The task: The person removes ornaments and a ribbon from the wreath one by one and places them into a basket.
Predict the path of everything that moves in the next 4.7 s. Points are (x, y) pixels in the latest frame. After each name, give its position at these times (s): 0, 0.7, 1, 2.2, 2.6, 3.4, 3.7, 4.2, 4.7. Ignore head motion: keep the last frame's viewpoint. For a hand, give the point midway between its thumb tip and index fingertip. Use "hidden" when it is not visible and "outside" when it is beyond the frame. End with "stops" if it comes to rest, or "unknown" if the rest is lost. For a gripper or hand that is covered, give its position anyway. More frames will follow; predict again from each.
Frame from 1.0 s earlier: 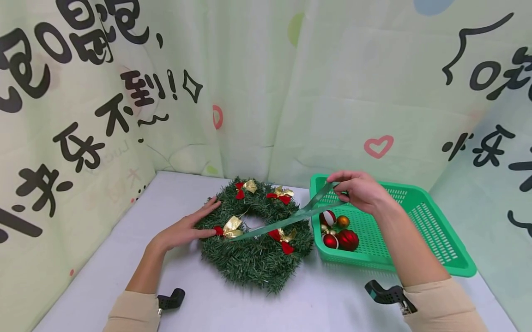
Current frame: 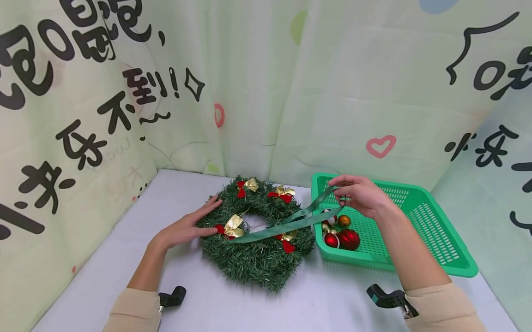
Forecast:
green ribbon: (311, 215) (307, 222) (305, 224) (262, 235) (254, 232) (254, 229) (256, 228) (264, 222) (272, 217)
right hand: (335, 187) (322, 193) (314, 197) (266, 224) (261, 233) (261, 229) (266, 226) (273, 219) (283, 215)

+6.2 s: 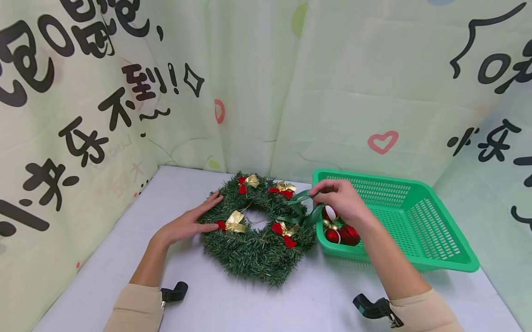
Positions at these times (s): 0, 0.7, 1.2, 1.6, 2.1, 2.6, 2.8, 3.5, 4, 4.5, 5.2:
green ribbon: (312, 207) (328, 209) (340, 199) (355, 199) (352, 204) (332, 209) (331, 209) (330, 216) (331, 222) (335, 223) (343, 225)
right hand: (317, 196) (339, 193) (350, 195) (362, 194) (357, 198) (336, 206) (335, 206) (330, 211) (336, 212) (327, 214) (307, 222)

